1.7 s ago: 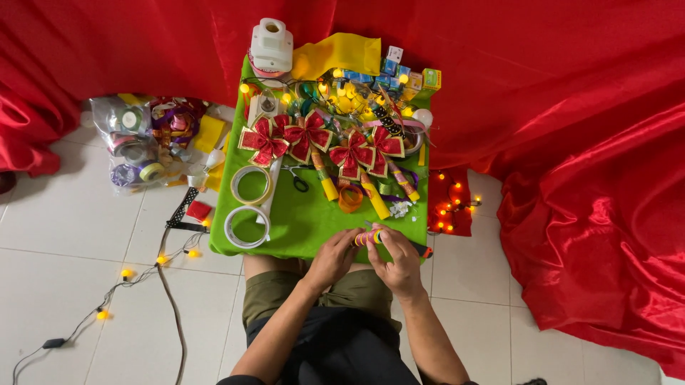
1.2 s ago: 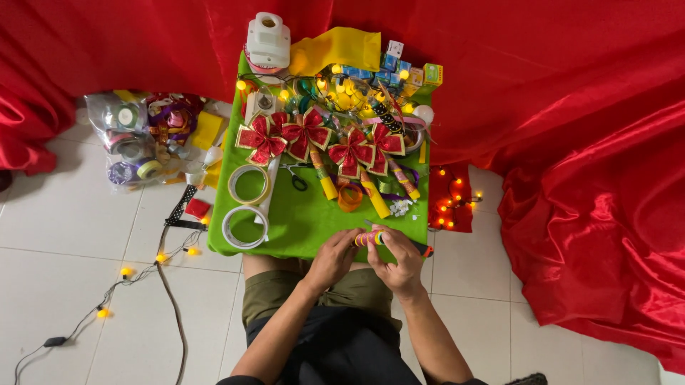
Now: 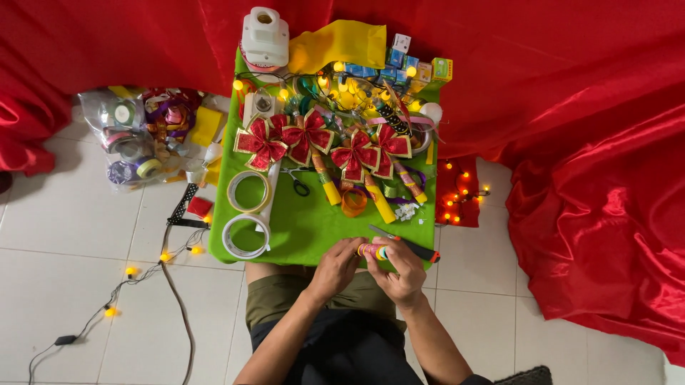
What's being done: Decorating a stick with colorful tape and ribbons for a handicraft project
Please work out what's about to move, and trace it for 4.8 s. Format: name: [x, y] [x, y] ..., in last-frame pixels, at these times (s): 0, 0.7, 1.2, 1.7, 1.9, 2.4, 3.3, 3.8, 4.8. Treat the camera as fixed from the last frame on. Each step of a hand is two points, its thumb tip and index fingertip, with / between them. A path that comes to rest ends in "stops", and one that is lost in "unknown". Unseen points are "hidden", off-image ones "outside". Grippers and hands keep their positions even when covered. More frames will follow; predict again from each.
pink stick with yellow spiral ribbon: [370, 251] [375, 251] [382, 275] [378, 281] [378, 280] [358, 289] [363, 293] [360, 292] [335, 222]
left hand: [360, 255]/[366, 240] [363, 257]/[369, 241] [365, 300]/[365, 271] [360, 310]/[362, 281] [361, 307]/[361, 277] [333, 298]/[340, 282] [336, 290]/[323, 293] [335, 287]/[324, 294] [338, 253]/[346, 242]
right hand: [364, 254]/[385, 247] [374, 254]/[395, 241] [394, 268]/[420, 244] [390, 275]/[410, 252] [389, 275]/[409, 253] [384, 298]/[403, 258] [427, 242]/[372, 230] [419, 240]/[367, 233] [365, 243]/[351, 229]

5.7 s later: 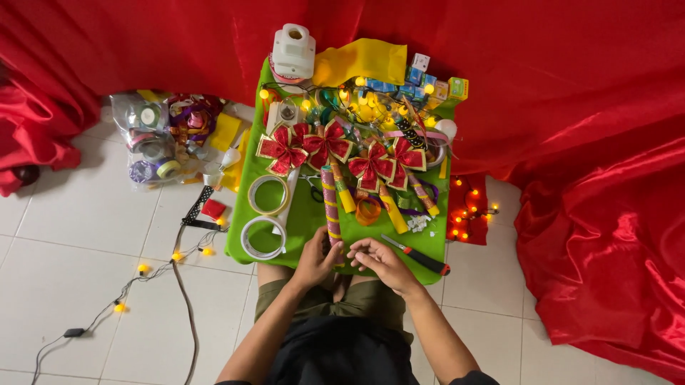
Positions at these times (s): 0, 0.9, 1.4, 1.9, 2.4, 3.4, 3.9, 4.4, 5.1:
pink stick with yellow spiral ribbon: [332, 214] [325, 218] [329, 218] [329, 231] [326, 235] [331, 233] [333, 236] stops
left hand: [341, 246]/[338, 230] [342, 243]/[339, 227] [345, 249]/[343, 235] [334, 244]/[340, 239] [333, 245]/[337, 240] [340, 242]/[340, 238] [343, 246]/[341, 243] stops
right hand: [358, 255]/[351, 248] [338, 257]/[349, 243] [342, 264]/[340, 249] [344, 276]/[346, 262] [361, 213]/[352, 206] [332, 175]/[336, 168] [319, 130]/[309, 124] [315, 132]/[304, 124] [312, 135]/[310, 133]

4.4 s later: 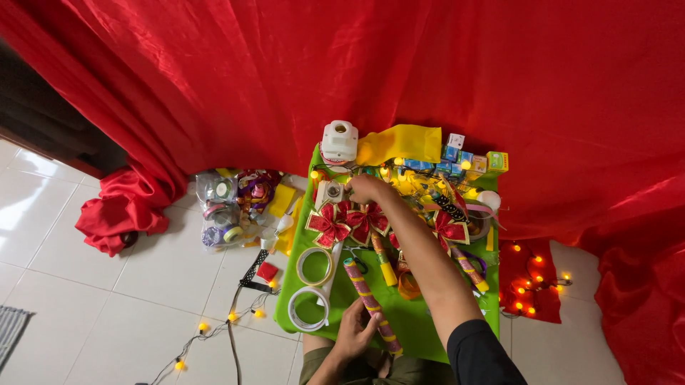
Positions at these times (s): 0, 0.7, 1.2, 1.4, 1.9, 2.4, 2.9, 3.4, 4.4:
pink stick with yellow spiral ribbon: [371, 306] [371, 306] [370, 305] [370, 305] [371, 305] [369, 304] [368, 300] [375, 303] [392, 344]
clear candle-shaped light bulb: hidden hidden hidden hidden hidden hidden [363, 220] [469, 298] [475, 354]
left hand: [380, 316]/[379, 312] [380, 316]/[379, 312] [379, 315]/[378, 312] [378, 315]/[377, 312] [379, 316]/[378, 311] [377, 315]/[376, 311] [376, 310]/[377, 306] [383, 318]/[384, 305] [376, 356]/[383, 335]
right hand: [357, 199]/[348, 192] [354, 201]/[353, 199] [359, 207]/[355, 203] [354, 208]/[355, 207] [352, 208]/[355, 203] [350, 199]/[360, 199] [366, 222]/[364, 212] [502, 299]/[495, 291] [493, 358]/[490, 342]

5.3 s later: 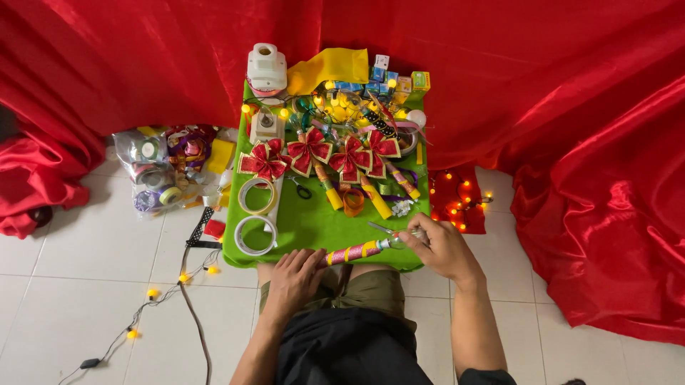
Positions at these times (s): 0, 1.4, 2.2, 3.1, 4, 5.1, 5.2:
pink stick with yellow spiral ribbon: [334, 258] [335, 258] [335, 258] [335, 257] [335, 255] [330, 211] [330, 212]
clear candle-shaped light bulb: [402, 240] [399, 242] [402, 241] [404, 242] [401, 239] [304, 146] [302, 150]
left hand: [327, 266]/[326, 251] [327, 266]/[325, 252] [327, 266]/[324, 252] [326, 265]/[324, 251] [321, 263]/[322, 248] [324, 218]/[336, 214] [327, 221]/[337, 217]
right hand: [403, 236]/[413, 239] [406, 232]/[406, 243] [404, 235]/[414, 248] [400, 246]/[397, 234] [400, 232]/[414, 246] [343, 246]/[335, 231] [345, 248]/[336, 233]

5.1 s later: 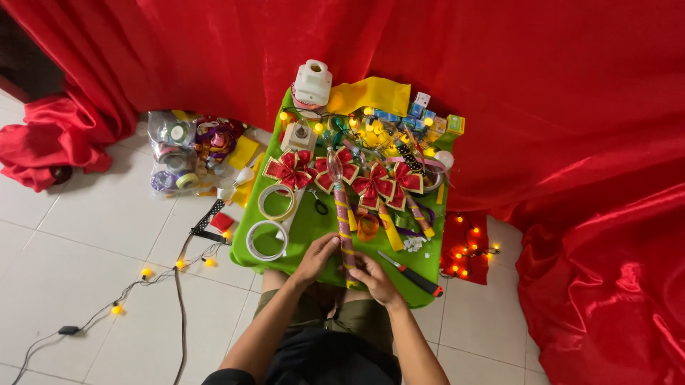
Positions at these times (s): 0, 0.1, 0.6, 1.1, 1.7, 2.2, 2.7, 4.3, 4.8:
clear candle-shaped light bulb: [334, 166] [332, 168] [338, 171] [324, 175] [322, 175] [331, 175] [320, 178] [322, 172] [322, 172]
left hand: [338, 239]/[351, 238] [340, 243]/[350, 240] [346, 249]/[348, 240] [347, 247]/[343, 239] [346, 249]/[345, 231] [342, 250]/[343, 233] [371, 301]/[374, 291] [389, 357]/[391, 351] [390, 352]/[390, 350]

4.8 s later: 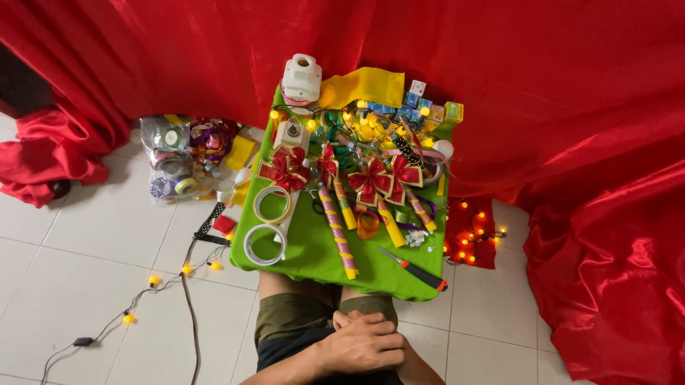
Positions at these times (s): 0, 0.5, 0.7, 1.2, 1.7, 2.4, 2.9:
red bow with gold trim: [284, 170] [284, 170] [284, 170] [284, 170] [284, 170] [285, 167] [345, 235]
left hand: [392, 354]/[392, 353] [365, 298]/[352, 297] [311, 221]/[306, 213] [295, 192]/[290, 169] [298, 189]/[290, 174] [300, 180]/[285, 168] [339, 246]/[336, 228]

